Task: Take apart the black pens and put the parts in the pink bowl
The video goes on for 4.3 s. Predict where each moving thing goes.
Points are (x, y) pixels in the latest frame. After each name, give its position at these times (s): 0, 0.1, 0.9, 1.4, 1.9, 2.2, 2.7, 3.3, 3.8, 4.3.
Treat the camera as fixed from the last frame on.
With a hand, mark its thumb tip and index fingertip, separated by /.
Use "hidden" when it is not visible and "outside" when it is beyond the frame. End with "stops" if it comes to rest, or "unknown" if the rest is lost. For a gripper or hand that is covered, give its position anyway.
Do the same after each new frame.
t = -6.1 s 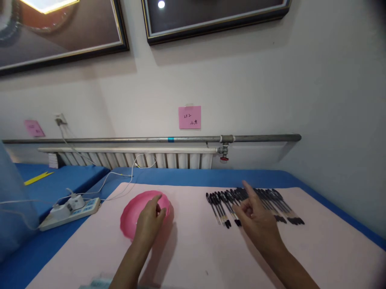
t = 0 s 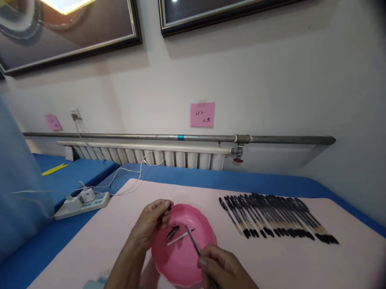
black pen: (197, 247) (200, 240) (178, 225) (187, 242) stops
black pen: (229, 216) (229, 216) (230, 213) (229, 215) (199, 237) (201, 250) (203, 239) (202, 240) (205, 241) (206, 239)
black pen grip sleeve: (169, 208) (170, 216) hidden hidden hidden hidden hidden hidden hidden hidden
pen cap: hidden hidden hidden hidden (190, 220) (174, 211) hidden hidden hidden hidden
left hand: (177, 204)/(175, 210) (175, 210)/(173, 215) (182, 217)/(179, 228) (191, 225)/(189, 235) (189, 207)/(191, 212) (175, 199)/(175, 209) (183, 211)/(186, 215) (196, 215)/(198, 216) stops
right hand: (198, 254)/(204, 268) (200, 249)/(205, 265) (237, 226)/(230, 226) (240, 226)/(232, 222) (206, 255)/(204, 254) (204, 261)/(207, 267) (205, 251)/(210, 261) (206, 247)/(205, 257) (206, 239)/(202, 249) (206, 243)/(207, 253)

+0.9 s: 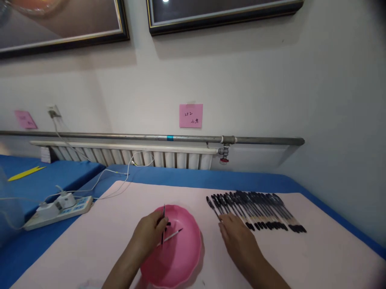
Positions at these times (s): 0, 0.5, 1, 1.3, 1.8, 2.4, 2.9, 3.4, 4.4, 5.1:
black pen: (163, 226) (172, 242) stops
black pen: (215, 210) (214, 212) (183, 236) (184, 249) (187, 238) (186, 239) (188, 239) (189, 238) (187, 238) (193, 231)
pen cap: hidden hidden (175, 220) (160, 212) hidden hidden hidden hidden hidden hidden
left hand: (168, 218)/(166, 228) (178, 225)/(175, 235) (175, 207)/(177, 212) (161, 200)/(161, 210) (169, 211)/(172, 215) (181, 214)/(184, 216) (180, 213)/(185, 214) (182, 214)/(186, 214) (167, 221)/(164, 216) (162, 220)/(157, 225)
right hand: (220, 222)/(215, 223) (224, 222)/(217, 219) (191, 253)/(189, 252) (188, 260)/(192, 265) (190, 249)/(194, 258) (190, 245)/(190, 256) (191, 237)/(187, 248) (190, 241)/(191, 251) (191, 247)/(194, 251) (194, 237)/(197, 248)

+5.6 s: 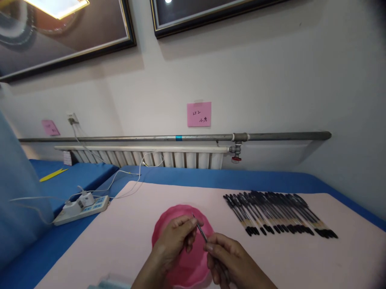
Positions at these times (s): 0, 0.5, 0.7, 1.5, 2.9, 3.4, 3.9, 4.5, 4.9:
black pen: (205, 238) (203, 238) (204, 232) (178, 238) hidden hidden hidden hidden hidden
black pen: (236, 215) (236, 215) (236, 215) (237, 213) (199, 246) (201, 245) (204, 245) stops
pen ink refill: hidden (157, 209) (167, 226) hidden hidden hidden hidden hidden hidden
pen cap: hidden hidden hidden hidden (185, 218) (169, 221) hidden hidden hidden
black pen grip sleeve: hidden hidden hidden hidden (192, 233) (195, 233) (196, 229) (192, 224) (193, 224)
left hand: (197, 216)/(200, 226) (149, 193)/(151, 198) (168, 204)/(169, 211) (178, 216)/(177, 227) (184, 205)/(188, 210) (172, 218)/(170, 221) (194, 216)/(199, 219) (191, 212)/(195, 215) (192, 213)/(195, 215)
right hand: (204, 242)/(207, 252) (207, 244)/(209, 254) (207, 239)/(207, 250) (243, 223)/(233, 220) (206, 268)/(214, 270) (210, 264)/(216, 268) (207, 260)/(213, 266) (206, 237)/(205, 250) (206, 239)/(204, 249)

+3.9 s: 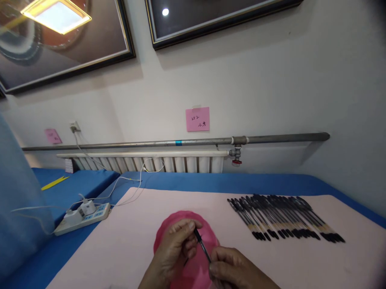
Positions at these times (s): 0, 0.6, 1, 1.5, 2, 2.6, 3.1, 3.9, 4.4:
black pen: (206, 253) (207, 254) (208, 255) (208, 255) (210, 247) (208, 249) (207, 243) (205, 247) (214, 239)
black pen grip sleeve: (198, 236) (194, 230) (195, 231) (195, 231) (198, 232) (192, 226) (162, 210) hidden hidden
left hand: (196, 223)/(201, 226) (192, 218)/(197, 221) (193, 219)/(197, 221) (193, 218)/(197, 221) (181, 221)/(176, 229) (198, 222)/(199, 233) (174, 208)/(173, 219) (184, 211)/(186, 215) (182, 217)/(184, 223)
right hand: (210, 269)/(217, 275) (208, 244)/(208, 258) (209, 246)/(207, 257) (208, 247)/(207, 263) (211, 253)/(216, 259) (206, 247)/(210, 261) (210, 248)/(215, 261) (208, 254)/(209, 263) (215, 241)/(219, 254)

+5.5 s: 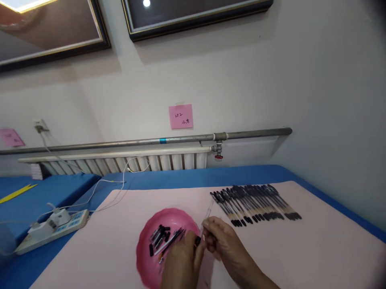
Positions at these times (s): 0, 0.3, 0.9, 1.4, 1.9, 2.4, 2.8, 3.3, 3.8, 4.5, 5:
pink bowl: (168, 250) (168, 250) (168, 250) (168, 250) (168, 250) (171, 250) (183, 253) (181, 254) (179, 250) stops
black pen: (205, 223) (209, 222) (207, 226) (207, 225) (207, 224) (189, 234) (189, 234) (189, 234) hidden hidden hidden
black pen: (222, 210) (222, 210) (222, 210) (222, 210) (222, 210) (222, 210) (222, 210) (222, 210) (223, 208) (192, 219) (180, 242)
pen cap: hidden hidden hidden hidden hidden hidden hidden hidden hidden (177, 202) (163, 212)
left hand: (199, 241)/(200, 250) (202, 236)/(201, 255) (203, 243)/(198, 252) (193, 224)/(199, 249) (190, 228)/(195, 253) (149, 224)/(150, 215) (155, 235)/(157, 232) (183, 233)/(186, 238) (180, 259)/(181, 256) (169, 208)/(174, 210) (160, 206)/(167, 208)
right hand: (203, 220)/(207, 231) (204, 222)/(208, 231) (204, 222)/(208, 232) (205, 222)/(207, 229) (208, 218)/(210, 227) (195, 243)/(198, 241) (206, 226)/(206, 229) (206, 227)/(206, 231) (231, 215)/(224, 216) (203, 231)/(199, 230) unknown

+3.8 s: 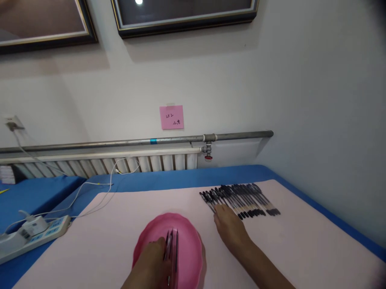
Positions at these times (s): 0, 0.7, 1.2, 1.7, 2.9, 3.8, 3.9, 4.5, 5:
black pen: (211, 207) (178, 220) (163, 245) (176, 236) (169, 240) (173, 242) (179, 234) (171, 243) (179, 237)
pen cap: hidden (166, 203) (150, 214) hidden hidden hidden hidden hidden hidden
left hand: (168, 261)/(169, 257) (157, 210)/(163, 211) (147, 208)/(155, 209) (160, 229)/(163, 231) (162, 216)/(167, 214) (148, 209)/(152, 211) (154, 214)/(152, 224) (167, 220)/(170, 227) (152, 217)/(150, 231)
right hand: (218, 214)/(212, 215) (191, 230)/(187, 230) unknown

